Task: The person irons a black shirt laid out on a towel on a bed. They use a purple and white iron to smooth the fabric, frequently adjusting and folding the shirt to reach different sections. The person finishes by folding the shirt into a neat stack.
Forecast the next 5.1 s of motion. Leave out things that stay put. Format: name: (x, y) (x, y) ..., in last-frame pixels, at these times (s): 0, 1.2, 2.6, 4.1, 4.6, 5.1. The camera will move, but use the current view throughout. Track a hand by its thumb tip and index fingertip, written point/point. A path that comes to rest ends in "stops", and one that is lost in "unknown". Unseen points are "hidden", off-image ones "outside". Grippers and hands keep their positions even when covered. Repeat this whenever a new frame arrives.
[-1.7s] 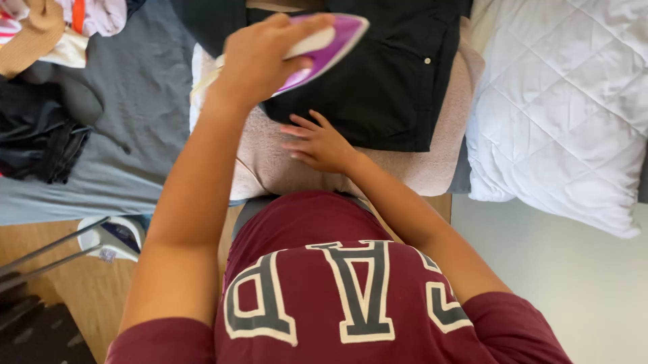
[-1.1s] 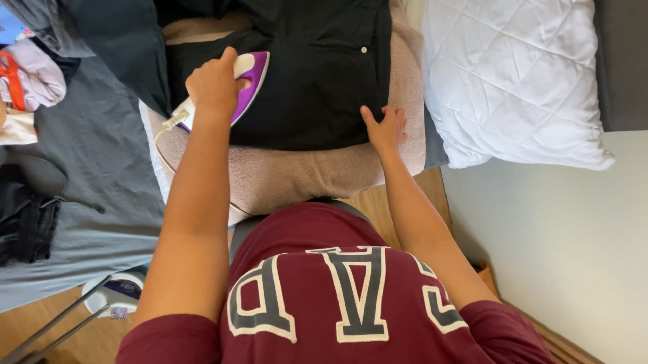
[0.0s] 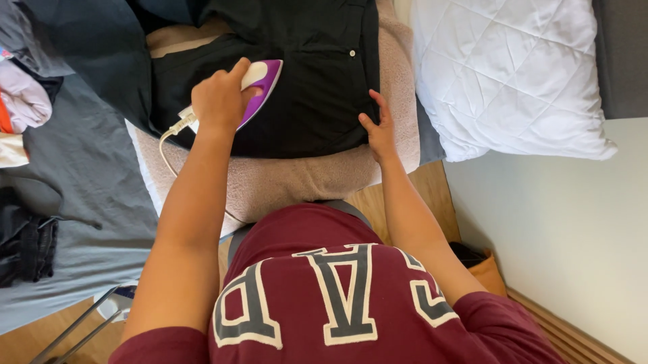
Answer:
purple and white iron: (241, 93) (188, 111) (259, 111) (227, 80) (220, 78) (229, 71)
black trousers: (299, 86) (273, 82) (310, 70) (296, 84) (287, 80) (285, 80)
left hand: (254, 93)/(249, 63) (188, 93)/(162, 83) (273, 112)/(278, 85) (237, 73)/(221, 51) (233, 72)/(218, 46) (242, 60)/(233, 28)
right hand: (358, 115)/(372, 89) (348, 98)/(376, 93) (347, 90)/(342, 82) (301, 35)/(296, 24) (318, 40)/(309, 29) (324, 45)/(310, 16)

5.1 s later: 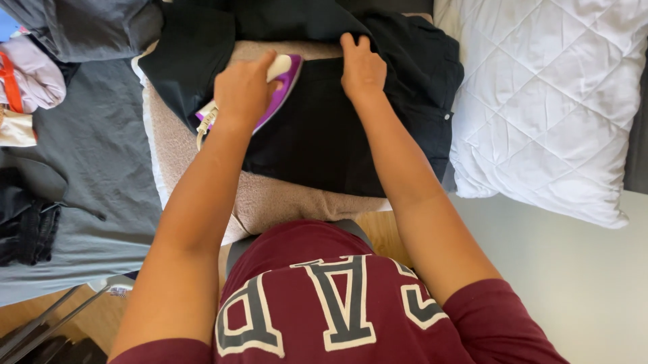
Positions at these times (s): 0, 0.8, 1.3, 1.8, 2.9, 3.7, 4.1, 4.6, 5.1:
purple and white iron: (261, 93) (282, 106) (197, 138) (240, 205) (246, 219) stops
black trousers: (319, 111) (318, 128) (318, 128) (318, 128) (279, 134) (324, 133) (327, 123) (306, 128) (302, 133)
left hand: (275, 82)/(271, 50) (299, 102)/(300, 74) (195, 121)/(173, 113) (265, 216)/(275, 196) (250, 171)/(250, 170) (213, 110)/(212, 69) (179, 97)/(177, 57) (186, 177)/(182, 154) (173, 111)/(176, 105)
right hand: (355, 71)/(346, 42) (339, 133)/(356, 101) (335, 131)/(352, 98) (314, 117)/(310, 101) (326, 80)/(333, 73) (299, 187)/(301, 164) (326, 146)/(306, 130) (359, 193)/(324, 155) (353, 89)/(354, 73)

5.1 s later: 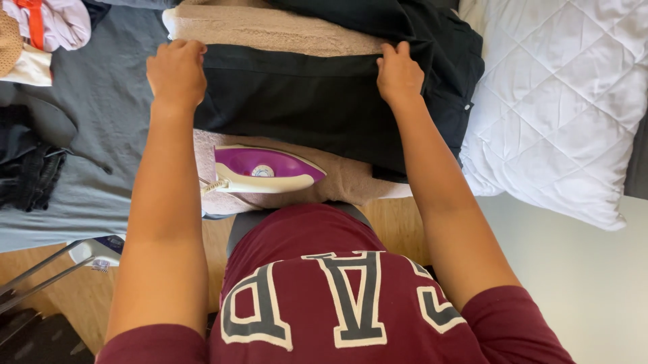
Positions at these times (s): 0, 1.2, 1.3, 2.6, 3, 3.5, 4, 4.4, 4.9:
purple and white iron: (265, 170) (265, 170) (265, 170) (278, 86) (274, 82) (267, 69) (259, 86) (254, 115) (250, 109)
black trousers: (329, 96) (335, 86) (336, 87) (333, 78) stops
left hand: (196, 57)/(200, 52) (161, 72)/(155, 42) (163, 82)/(153, 47) (292, 88)/(294, 64) (288, 80)/(273, 56) (284, 62)/(265, 42) (275, 77)/(251, 63) (272, 124)/(271, 96) (269, 116)/(264, 91)
right hand: (382, 61)/(385, 46) (355, 148)/(314, 119) (353, 147)/(311, 123) (338, 136)/(356, 102) (335, 147)/(360, 103) (330, 136)/(334, 98) (331, 141)/(332, 103) stops

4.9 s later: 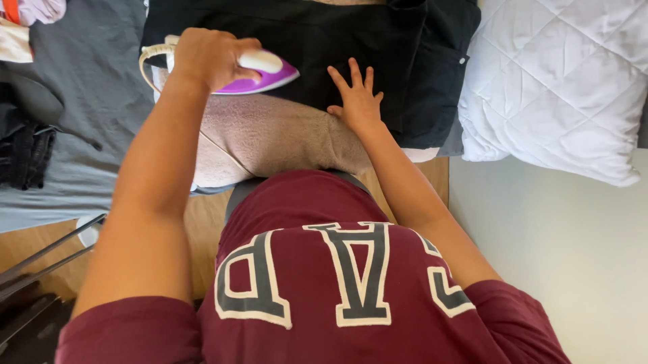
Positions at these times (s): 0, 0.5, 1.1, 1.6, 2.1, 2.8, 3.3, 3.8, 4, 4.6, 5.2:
purple and white iron: (235, 69) (194, 48) (185, 48) (157, 53) (170, 39) (166, 45) (215, 45) (251, 67) (258, 62) (264, 68) (242, 60)
left hand: (259, 79)/(252, 50) (200, 32)/(172, 21) (193, 27)/(164, 31) (156, 25)/(126, 25) (189, 32)/(157, 2) (169, 16)/(140, 17) (241, 55)/(222, 14) (271, 75)/(272, 50) (279, 73)/(279, 48) (274, 70)/(274, 47) (251, 58)/(240, 31)
right hand: (330, 112)/(332, 67) (329, 109)/(331, 64) (306, 94)/(321, 50) (311, 95)/(328, 49) (311, 95)/(330, 56) (309, 96)/(325, 56) (320, 105)/(342, 66) (337, 121)/(363, 89) stops

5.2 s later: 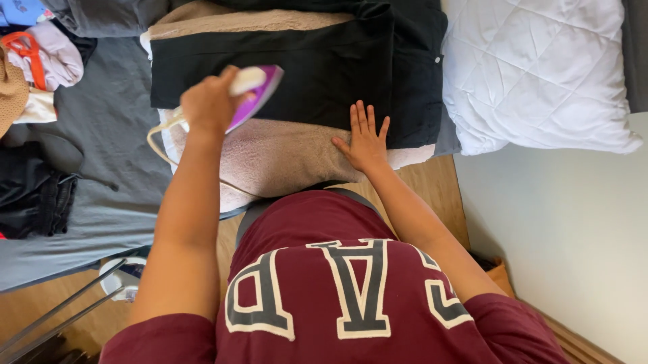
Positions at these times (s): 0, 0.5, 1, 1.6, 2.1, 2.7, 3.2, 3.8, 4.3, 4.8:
purple and white iron: (238, 98) (220, 109) (209, 134) (277, 163) stops
black trousers: (319, 66) (319, 66) (319, 66) (323, 74) (325, 78) (301, 91) (275, 85) (281, 88) (322, 76) (339, 59)
left hand: (247, 95)/(235, 74) (228, 103)/(213, 87) (222, 127)/(207, 106) (282, 137)/(274, 112) (124, 75)/(122, 69) (174, 76)/(192, 85) (88, 106)/(106, 95) (158, 46)/(152, 41) outside outside
right hand: (334, 139)/(353, 106) (334, 139)/(353, 107) (336, 131)/(339, 101) (317, 121)/(309, 112) (288, 139)/(277, 126) (268, 67)/(264, 46) (214, 44)/(216, 49) outside outside outside

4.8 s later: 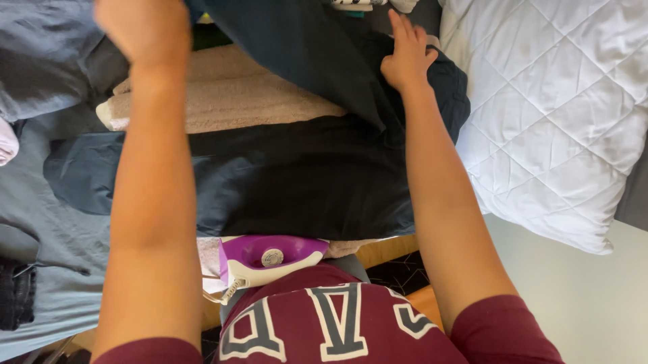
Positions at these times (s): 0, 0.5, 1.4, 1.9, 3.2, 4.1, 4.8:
black trousers: (324, 152) (319, 146) (292, 166) (292, 166) (296, 203) (312, 176) (299, 202)
left hand: outside (91, 27)/outside (152, 251)/(162, 206) (141, 218)/(153, 196) (187, 180)/(183, 182) (100, 142)/(100, 128) (265, 286)/(263, 274)
right hand: (396, 62)/(390, 16) (455, 40)/(456, 25) (354, 241)/(323, 215) (366, 247)/(339, 221) (312, 184)/(305, 175) (346, 227)/(325, 201) (314, 251)/(313, 227)

